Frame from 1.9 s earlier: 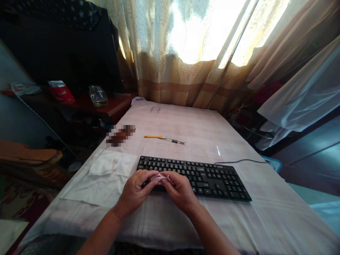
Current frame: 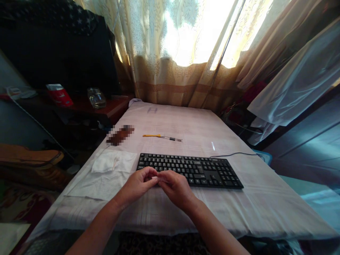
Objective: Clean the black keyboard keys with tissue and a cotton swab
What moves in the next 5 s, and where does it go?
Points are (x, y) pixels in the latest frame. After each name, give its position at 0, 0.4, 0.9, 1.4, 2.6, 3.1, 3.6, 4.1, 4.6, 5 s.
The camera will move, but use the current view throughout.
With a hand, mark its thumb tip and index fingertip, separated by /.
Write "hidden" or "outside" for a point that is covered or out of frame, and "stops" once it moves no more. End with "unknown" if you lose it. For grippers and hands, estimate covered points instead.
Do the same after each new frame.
small pink cloth: (158, 178) (156, 167) (144, 149) (134, 149) (141, 147) stops
folded white tissue: (106, 162) (106, 162) (107, 164) (109, 163) (112, 146) (152, 172) (164, 167) (162, 156) (144, 155) (141, 155)
cotton swab: (155, 177) (108, 164) hidden hidden hidden hidden hidden hidden hidden hidden
left hand: (160, 179)/(158, 177) (114, 162)/(116, 164) (108, 170)/(106, 165) (98, 163)/(103, 162) (102, 129)/(104, 127) (148, 163)/(147, 162) (163, 167)/(162, 170) (147, 156)/(147, 158) (137, 159)/(138, 160) (135, 160)/(137, 160)
right hand: (159, 180)/(157, 179) (159, 166)/(157, 167) (143, 148)/(144, 148) (135, 151)/(131, 148) (110, 147)/(111, 135) (150, 164)/(147, 163) (164, 170)/(161, 164) (165, 158)/(160, 156) (146, 154)/(142, 157) (144, 154)/(140, 156)

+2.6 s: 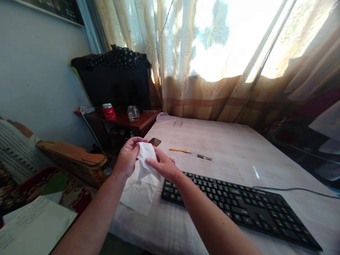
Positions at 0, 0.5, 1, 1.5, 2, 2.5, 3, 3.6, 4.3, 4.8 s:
folded white tissue: (147, 158) (184, 194) (199, 188) (193, 167) (171, 161) (168, 161) (170, 161) (175, 164) (184, 164) (176, 163)
left hand: (142, 143)/(142, 140) (179, 181)/(177, 179) (195, 188)/(193, 191) (176, 172)/(176, 174) (165, 173)/(165, 174) (163, 173)/(165, 174) (163, 173)/(165, 174) (166, 173)/(170, 170) stops
right hand: (145, 159)/(146, 147) (179, 182)/(177, 180) (195, 192)/(191, 184) (196, 178)/(190, 175) (174, 169)/(169, 171) (172, 169)/(168, 170) (175, 172)/(170, 172) (182, 171)/(175, 171) (190, 173)/(183, 172) (179, 173)/(175, 174)

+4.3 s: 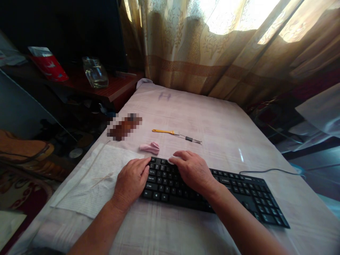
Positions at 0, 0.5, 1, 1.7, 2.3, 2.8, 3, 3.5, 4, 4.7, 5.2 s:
folded white tissue: (171, 161) (160, 160) (162, 161) (179, 164) (178, 162) (176, 163) (185, 163) (193, 163) (208, 168) (205, 168) (207, 166)
left hand: (147, 166)/(151, 159) (147, 166)/(151, 158) (147, 165)/(151, 158) (147, 166)/(151, 159) (148, 165)/(150, 158) (148, 165)/(150, 159) (148, 165)/(150, 158) (149, 163)/(150, 156) (162, 170)/(161, 156) (157, 165)/(158, 156) (156, 165)/(157, 156)
right hand: (176, 163)/(168, 161) (163, 164)/(158, 164) (164, 166)/(159, 165) (183, 168)/(175, 168) (183, 168)/(174, 164) (182, 167)/(174, 163) (191, 168)/(181, 164) (200, 168)/(189, 164) (215, 173)/(205, 168) (211, 173)/(203, 169) (209, 169)/(205, 169)

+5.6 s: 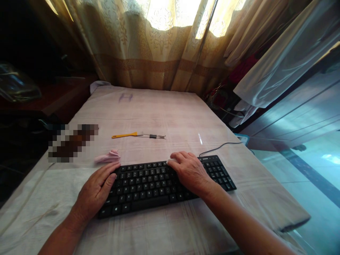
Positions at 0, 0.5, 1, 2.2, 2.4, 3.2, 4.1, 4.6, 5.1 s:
folded white tissue: (170, 161) (168, 163) (174, 164) (180, 161) (187, 160) (201, 158) (208, 155) (217, 156) (210, 155)
right hand: (173, 165)/(169, 165) (170, 167)/(165, 168) (178, 168)/(172, 167) (185, 164)/(177, 162) (193, 163)/(184, 161) (210, 162)/(200, 159) (216, 160)/(204, 157) (225, 160)/(214, 158) (216, 159)/(205, 156)

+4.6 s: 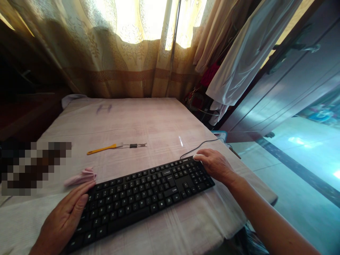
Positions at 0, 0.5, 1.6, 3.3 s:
folded white tissue: (197, 157) (190, 156) (204, 165) (196, 151)
left hand: (86, 196)/(94, 185) (85, 196)/(93, 185) (86, 195)/(94, 183) (76, 196)/(80, 187)
right hand: (204, 159)/(194, 159) (196, 160)/(186, 159) (211, 169)/(201, 165) (200, 155)/(193, 151)

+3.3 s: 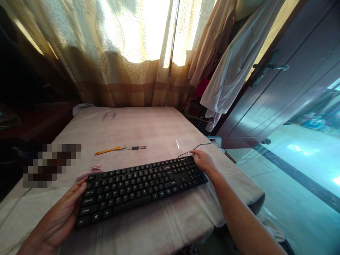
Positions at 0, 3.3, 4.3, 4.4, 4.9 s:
black keyboard: (149, 184) (151, 196) (146, 198) (146, 198) (143, 201)
folded white tissue: (192, 153) (151, 173) (113, 187) (105, 190) (70, 201)
left hand: (90, 186)/(93, 178) (73, 209)/(71, 195) (68, 218)/(75, 201) stops
right hand: (195, 156)/(190, 153) (156, 180)/(149, 176) (119, 193)/(112, 192) (110, 196)/(105, 196) (70, 213)/(71, 209)

